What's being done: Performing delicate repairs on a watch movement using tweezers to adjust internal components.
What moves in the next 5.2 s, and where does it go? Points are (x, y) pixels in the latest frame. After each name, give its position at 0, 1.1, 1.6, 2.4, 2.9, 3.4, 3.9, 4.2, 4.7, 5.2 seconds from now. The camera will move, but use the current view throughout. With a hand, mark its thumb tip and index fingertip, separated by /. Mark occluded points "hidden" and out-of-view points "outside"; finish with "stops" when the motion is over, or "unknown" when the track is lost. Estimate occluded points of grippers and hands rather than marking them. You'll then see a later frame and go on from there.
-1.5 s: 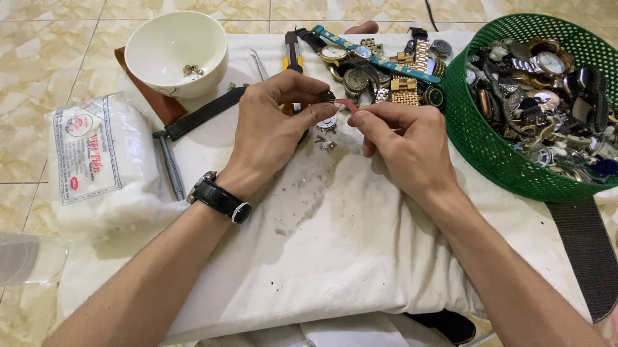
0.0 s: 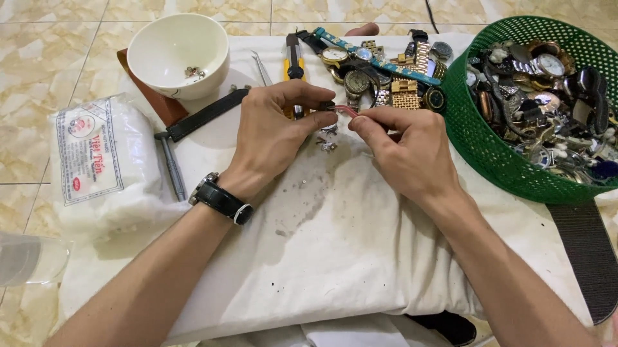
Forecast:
left hand: (333, 120)/(331, 97) (332, 113)/(342, 87) (329, 111)/(337, 83) (332, 112)/(340, 89) (329, 112)/(341, 89) (324, 115)/(343, 94) (326, 117)/(345, 101) (329, 116)/(345, 101) (331, 117)/(347, 99) (329, 117)/(333, 89)
right hand: (358, 124)/(353, 114) (359, 120)/(349, 114) (359, 120)/(351, 113) (359, 121)/(354, 107) (360, 121)/(355, 106) (360, 120)/(352, 116) (363, 120)/(352, 128) (365, 117)/(354, 130) (364, 114)/(354, 127) (360, 123)/(354, 110)

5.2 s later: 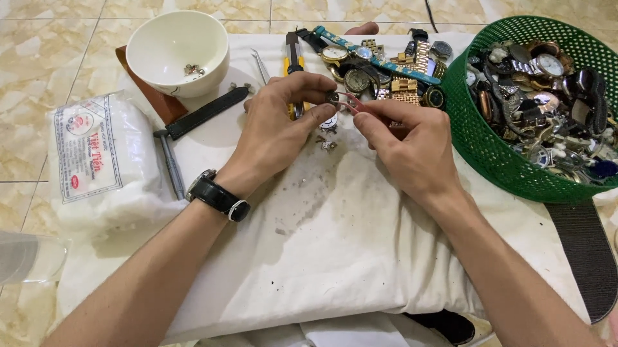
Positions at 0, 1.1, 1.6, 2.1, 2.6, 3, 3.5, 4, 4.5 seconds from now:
left hand: (331, 114)/(335, 86) (335, 114)/(319, 98) (338, 115)/(320, 101) (337, 116)/(322, 105) (339, 117)/(323, 103) (337, 118)/(323, 104) (336, 119)/(323, 103) (337, 117)/(324, 102) (339, 120)/(328, 101)
right hand: (361, 121)/(356, 107) (362, 119)/(358, 107) (362, 120)/(357, 107) (363, 121)/(356, 113) (361, 122)/(357, 107) (362, 122)/(357, 111) (363, 121)/(357, 114) (367, 118)/(357, 125) (364, 119)/(354, 130)

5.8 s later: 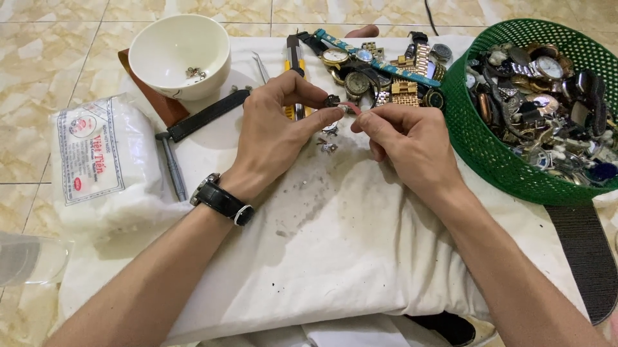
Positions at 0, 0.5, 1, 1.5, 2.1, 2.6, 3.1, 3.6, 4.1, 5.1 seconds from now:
left hand: (338, 119)/(323, 107) (336, 116)/(323, 101) (333, 117)/(321, 102) (335, 116)/(324, 100) (335, 119)/(323, 103) (334, 118)/(327, 94) (335, 117)/(328, 95) (335, 118)/(334, 96) (334, 115)/(328, 92) (330, 111)/(338, 86)
right hand: (364, 117)/(353, 130) (364, 117)/(354, 126) (361, 120)/(353, 119) (362, 118)/(352, 128) (361, 122)/(356, 113) (361, 122)/(353, 118) (359, 120)/(349, 125) (361, 118)/(351, 130) (361, 118)/(353, 126) (360, 120)/(353, 119)

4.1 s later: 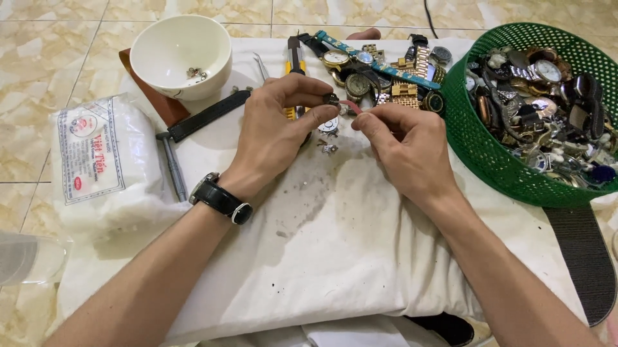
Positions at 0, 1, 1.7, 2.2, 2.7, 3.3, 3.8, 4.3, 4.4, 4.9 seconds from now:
right hand: (361, 120)/(353, 127) (360, 121)/(353, 120) (361, 121)/(354, 120) (364, 117)/(354, 127) (362, 119)/(353, 121) (360, 123)/(354, 115) (359, 121)/(352, 116) (360, 122)/(355, 114) (360, 122)/(354, 117) (360, 120)/(352, 125)

